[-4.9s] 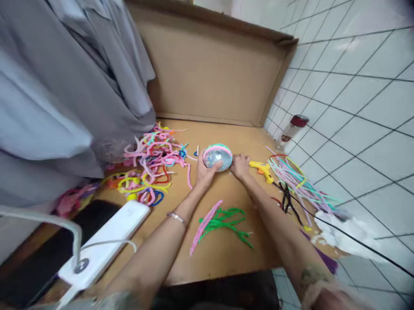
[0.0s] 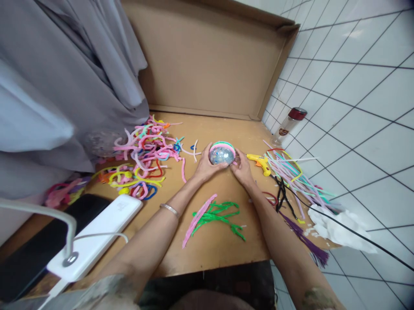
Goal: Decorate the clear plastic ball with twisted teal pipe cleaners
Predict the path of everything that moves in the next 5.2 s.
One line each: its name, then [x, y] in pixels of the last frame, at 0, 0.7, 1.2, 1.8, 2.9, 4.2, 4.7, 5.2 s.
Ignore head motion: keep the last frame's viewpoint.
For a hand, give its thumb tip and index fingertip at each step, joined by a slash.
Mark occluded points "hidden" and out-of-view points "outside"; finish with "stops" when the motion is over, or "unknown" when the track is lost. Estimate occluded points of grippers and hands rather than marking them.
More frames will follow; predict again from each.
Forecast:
left hand: [228, 165]/[212, 143] [227, 167]/[212, 143] [226, 167]/[213, 145] [227, 166]/[214, 144] [229, 167]/[212, 143] [220, 164]/[219, 148] stops
right hand: [231, 164]/[232, 149] [232, 158]/[232, 151] [230, 159]/[233, 149] [226, 160]/[229, 148] [227, 160]/[231, 149] [221, 163]/[213, 159] [221, 159]/[223, 165] [225, 157]/[224, 167]

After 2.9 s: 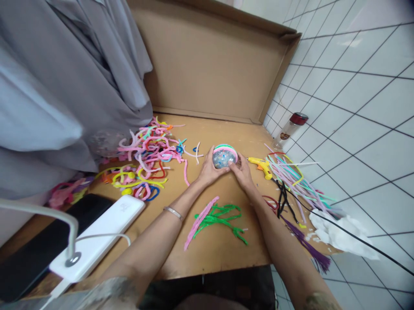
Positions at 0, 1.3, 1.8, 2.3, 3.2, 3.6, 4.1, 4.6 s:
tangle of mostly pink pipe cleaners: [151, 146] [151, 146] [151, 146] [151, 146] [151, 146] [151, 146] [160, 140] [153, 135]
left hand: [231, 170]/[215, 146] [223, 167]/[222, 151] [224, 166]/[221, 151] [226, 166]/[221, 152] [194, 151]/[194, 145] [180, 138]/[176, 127] [163, 150]/[159, 144] [146, 144]/[139, 138]
right hand: [229, 163]/[233, 152] [224, 166]/[216, 162] [225, 162]/[226, 168] [228, 160]/[227, 170] [239, 165]/[236, 165] [234, 164]/[230, 164] [228, 167]/[224, 169] [228, 167]/[224, 169]

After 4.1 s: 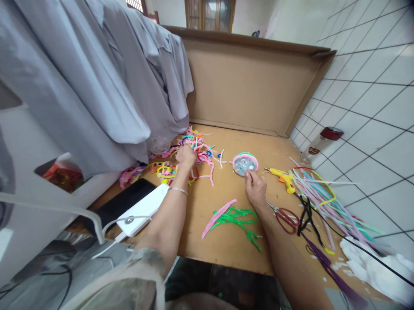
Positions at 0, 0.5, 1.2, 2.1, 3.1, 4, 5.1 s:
left hand: [193, 153]/[191, 148] [182, 147]/[178, 142] [202, 141]/[196, 132] [252, 193]/[253, 198] [255, 190]/[255, 190] stops
right hand: [247, 174]/[243, 175] [247, 174]/[244, 176] [250, 174]/[246, 175] [293, 162]/[286, 161] [326, 181]/[321, 177] [312, 179]/[309, 180] [364, 134]/[354, 129]

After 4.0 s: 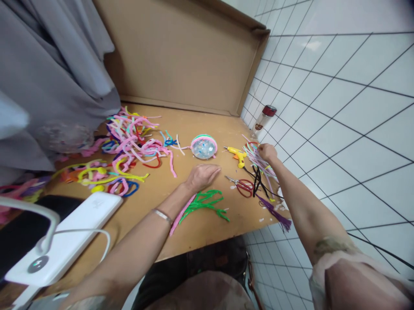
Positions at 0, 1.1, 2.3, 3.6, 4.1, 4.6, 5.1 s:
clear plastic ball with pink and teal bands: [204, 146] [204, 146] [204, 146] [207, 146] [209, 148] [214, 141] [204, 145]
teal pipe cleaner: hidden [295, 108] [181, 151] [198, 150] [192, 159] [197, 166] [196, 167]
left hand: [219, 171]/[219, 170] [218, 170]/[219, 169] [181, 143]/[184, 149] [172, 139]/[174, 150] [188, 145]/[192, 151] [192, 152]/[195, 156] [190, 152]/[195, 156]
right hand: [259, 150]/[257, 151] [290, 109]/[285, 105] [192, 153]/[187, 155] [204, 148]/[212, 134] [209, 150]/[219, 142] [219, 142]/[226, 139] [204, 148]/[214, 139]

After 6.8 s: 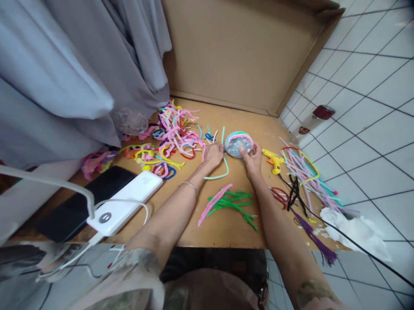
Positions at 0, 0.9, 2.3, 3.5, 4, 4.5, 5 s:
teal pipe cleaner: [226, 164] [225, 158] [221, 154] stops
left hand: [222, 145]/[223, 151] [218, 142]/[221, 147] [221, 143]/[221, 146] [222, 143]/[222, 148] [222, 135]/[225, 133] [229, 139]/[233, 135] [226, 137]/[230, 139]
right hand: [240, 148]/[249, 142] [234, 151]/[247, 142] [234, 155]/[242, 140] [236, 153]/[245, 140] [234, 157]/[243, 141] [240, 157]/[239, 159] [246, 154]/[242, 151]

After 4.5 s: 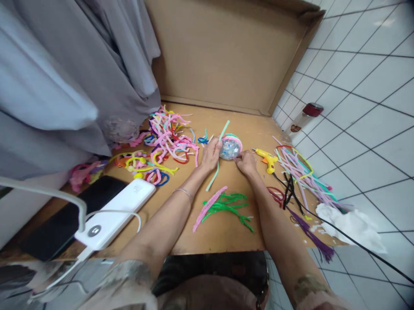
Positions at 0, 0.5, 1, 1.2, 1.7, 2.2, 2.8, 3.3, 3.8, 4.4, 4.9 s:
teal pipe cleaner: [219, 157] [217, 156] [215, 153] [212, 155] [219, 160] [221, 148] [222, 148] [221, 145] stops
left hand: [221, 141]/[226, 137] [218, 139]/[223, 141] [213, 138]/[215, 145] [214, 139]/[218, 144] [228, 155]/[228, 157] [223, 149]/[226, 153] [225, 148]/[225, 158] [221, 146]/[219, 155] [220, 146]/[218, 154] [217, 143]/[215, 152] [221, 145]/[215, 155]
right hand: [235, 158]/[234, 160] [240, 155]/[237, 152] [247, 151]/[247, 144] [251, 150]/[250, 142] [237, 153]/[232, 145] [242, 148]/[241, 149] [232, 150]/[236, 151] [228, 153]/[231, 140] [230, 152]/[227, 142] [227, 153]/[228, 145] [227, 153]/[231, 145]

